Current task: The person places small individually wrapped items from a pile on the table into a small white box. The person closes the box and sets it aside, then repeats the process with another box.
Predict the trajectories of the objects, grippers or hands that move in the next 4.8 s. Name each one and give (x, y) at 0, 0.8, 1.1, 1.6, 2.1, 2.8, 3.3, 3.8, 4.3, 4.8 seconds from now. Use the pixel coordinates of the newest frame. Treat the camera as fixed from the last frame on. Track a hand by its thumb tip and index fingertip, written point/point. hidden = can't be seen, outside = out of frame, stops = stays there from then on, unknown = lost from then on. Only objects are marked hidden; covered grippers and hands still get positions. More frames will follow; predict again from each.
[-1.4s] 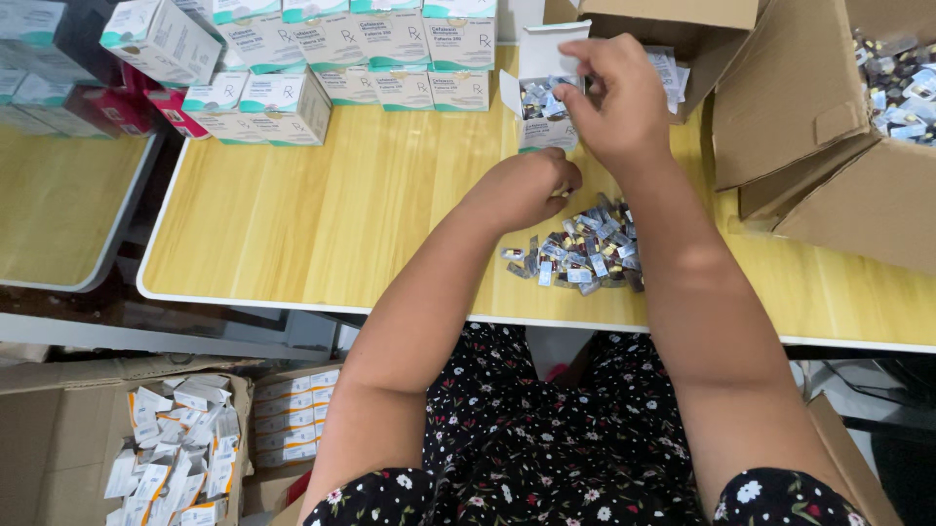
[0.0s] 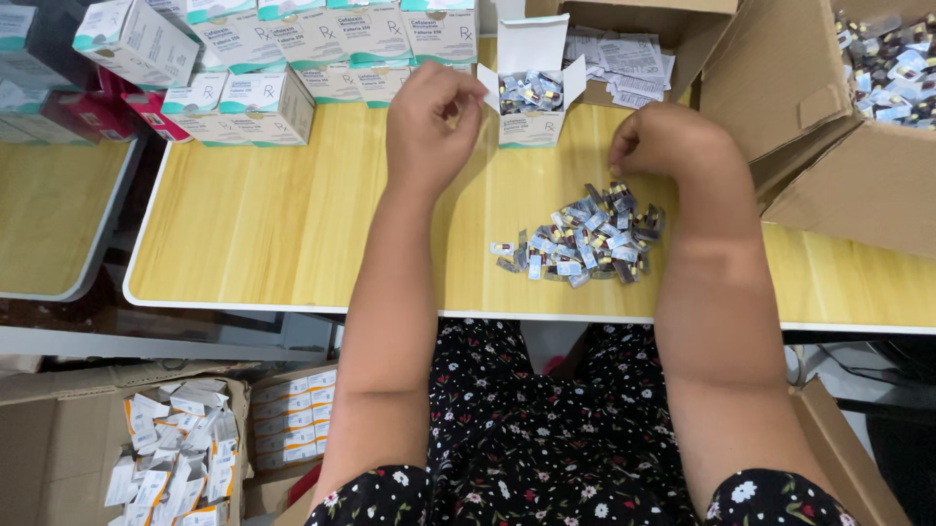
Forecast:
single wrapped capsule: (502, 248) (511, 235) (518, 214) (518, 207) hidden hidden hidden hidden hidden hidden
single wrapped capsule: hidden hidden hidden hidden hidden (580, 177) (580, 177) (578, 171) (564, 71) hidden
left hand: (475, 101)/(480, 92) (503, 244)/(503, 220) (514, 220)/(509, 205) (512, 216)/(507, 202) (514, 88)/(510, 65) (517, 241)/(518, 209) (519, 241)/(517, 227) (504, 87)/(496, 83) (534, 150)/(501, 94) (532, 149)/(509, 103)
right hand: (620, 175)/(618, 163) (615, 210)/(610, 185) (577, 170)/(572, 154) (585, 81)/(591, 64) (571, 188)/(570, 173) (602, 196)/(607, 177) (577, 95)/(594, 56) (584, 190)/(597, 172) (580, 93)/(598, 50) (559, 143)/(576, 83)

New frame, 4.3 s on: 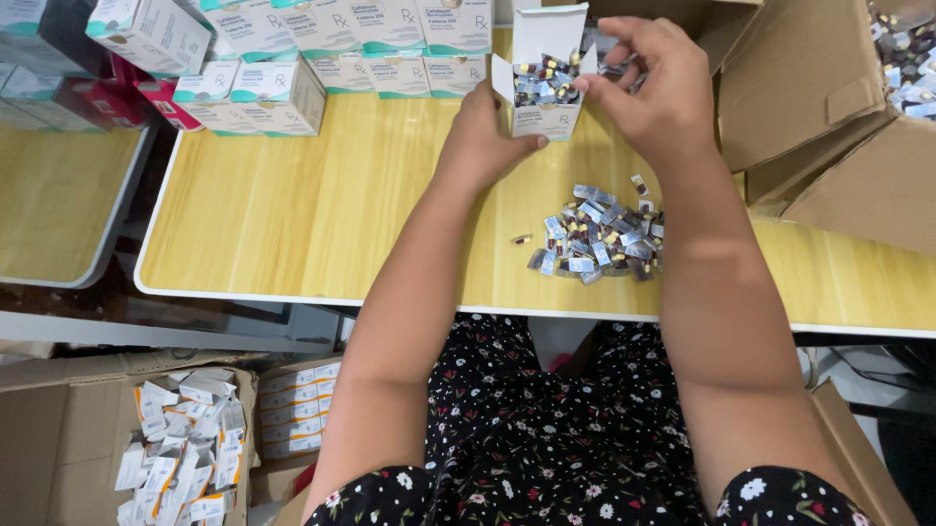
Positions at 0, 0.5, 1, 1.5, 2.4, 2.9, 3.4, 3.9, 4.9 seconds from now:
small white and teal medicine box: (546, 96) (552, 102) (557, 106) (556, 106) (555, 108) (557, 115) (543, 111) (549, 117) (547, 103)
single wrapped capsule: (639, 184) (639, 184) (639, 184) (639, 184) (639, 184) (639, 184) (639, 184) (599, 136) hidden
left hand: (543, 142)/(510, 85) (541, 141)/(518, 94) (545, 155)/(509, 69) (542, 156)/(504, 65) (540, 121)/(518, 70) (561, 131)/(540, 92) (554, 131)/(521, 84) (499, 254)/(504, 216) (517, 141)/(478, 106)
right hand: (592, 83)/(611, 39) (569, 136)/(587, 74) (573, 138)/(579, 80) (570, 141)/(583, 87) (567, 105)/(583, 69) (593, 50)/(607, 74) (630, 129)/(643, 122) (605, 147)/(605, 140) (575, 63)/(575, 32)

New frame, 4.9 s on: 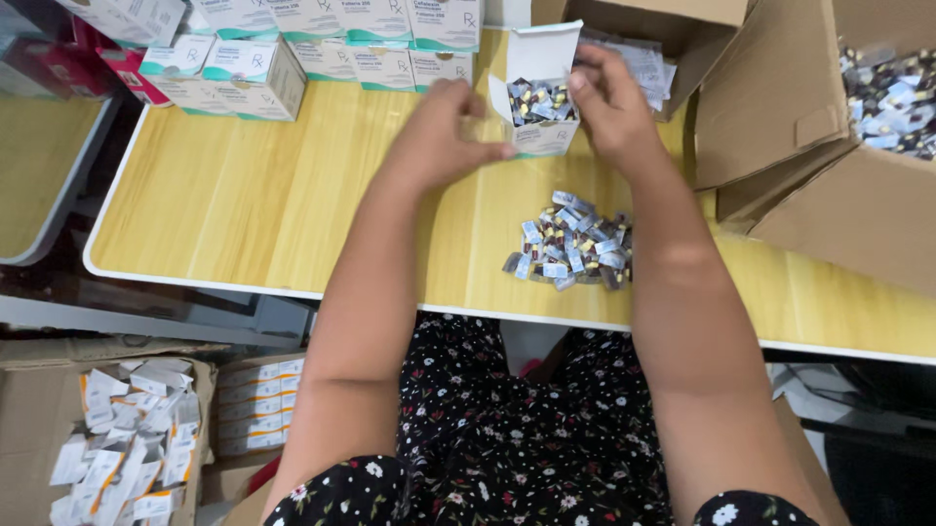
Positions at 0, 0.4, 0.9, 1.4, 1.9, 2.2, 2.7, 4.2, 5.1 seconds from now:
small white and teal medicine box: (543, 114) (540, 120) (528, 120) (530, 119) (534, 120) (532, 120) (529, 125) (535, 123) (172, 42)
left hand: (513, 148)/(476, 110) (532, 143)/(523, 101) (517, 137)/(499, 81) (521, 139)/(512, 86) (525, 132)/(525, 108) (518, 113)/(522, 105) (516, 118)/(520, 106) (530, 160)/(523, 78) (177, 68)/(97, 7)
right hand: (574, 77)/(576, 47) (556, 95)/(557, 66) (541, 119)/(539, 103) (544, 120)/(542, 108) (548, 120)/(545, 111) (553, 110)/(545, 105) (537, 121)/(538, 107) (536, 142)/(524, 124) (545, 114)/(547, 98)

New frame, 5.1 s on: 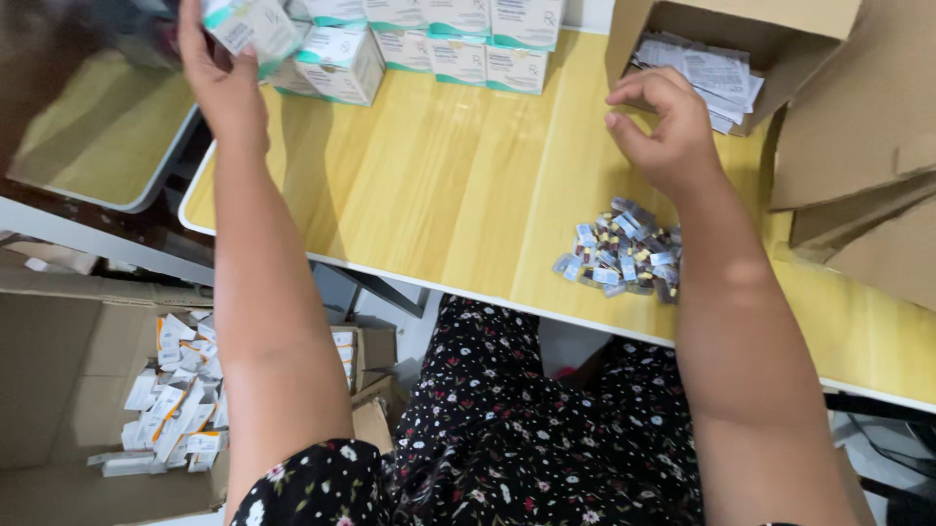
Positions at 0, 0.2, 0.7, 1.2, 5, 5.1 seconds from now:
small white and teal medicine box: (254, 25) (242, 11) (298, 74) stops
pile of wrapped capsules: (626, 251) (626, 251) (626, 251) (672, 276) (815, 301) (774, 331)
left hand: (257, 49)/outside (254, 48)/outside (312, 57)/(234, 14) (650, 350)/(698, 246) (671, 266)/(648, 255) (674, 264)/(649, 255)
right hand: (612, 119)/(616, 102) (613, 119)/(617, 104) (640, 100)/(638, 104) (747, 63)/(705, 79) outside outside

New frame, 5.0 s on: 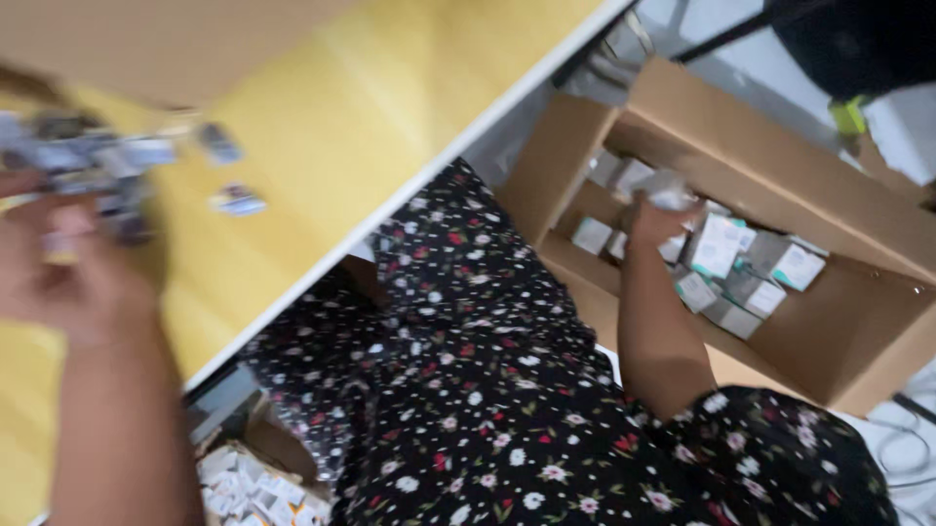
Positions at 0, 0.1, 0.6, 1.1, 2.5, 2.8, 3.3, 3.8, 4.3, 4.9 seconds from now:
small white and teal medicine box: (665, 191) (687, 190) (349, 196) outside (30, 263) outside (21, 228) outside outside outside
pile of wrapped capsules: (76, 172) outside stops
left hand: (87, 234)/(84, 236) (80, 232)/(81, 236) (238, 299)/(60, 276) (60, 291)/outside (107, 279)/outside (91, 268)/outside (56, 270)/outside (34, 263)/outside (3, 270)/outside outside
right hand: (640, 179)/(706, 184) (658, 178)/(732, 189) (341, 257)/(404, 184) (49, 296)/outside outside outside (11, 152)/outside outside outside outside

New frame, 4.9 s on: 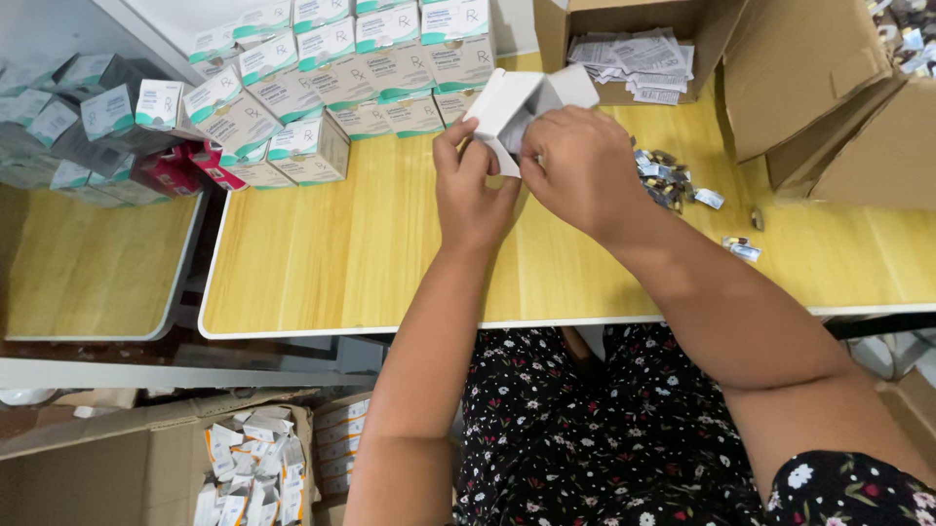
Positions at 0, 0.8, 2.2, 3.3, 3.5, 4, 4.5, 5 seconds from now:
small white and teal medicine box: (522, 120) (533, 140) (544, 139) stops
folded paper leaflet: (524, 129) (534, 140) (544, 148) stops
left hand: (516, 166)/(491, 170) (534, 175)/(487, 129) (541, 164)/(464, 102) (543, 156)/(498, 100) (551, 163)/(510, 102) (553, 161)/(515, 117) (559, 168)/(523, 135) (604, 216)/(595, 207)
right hand: (528, 158)/(535, 158) (588, 98)/(562, 93) (720, 127)/(719, 86) (826, 45)/outside outside outside outside outside

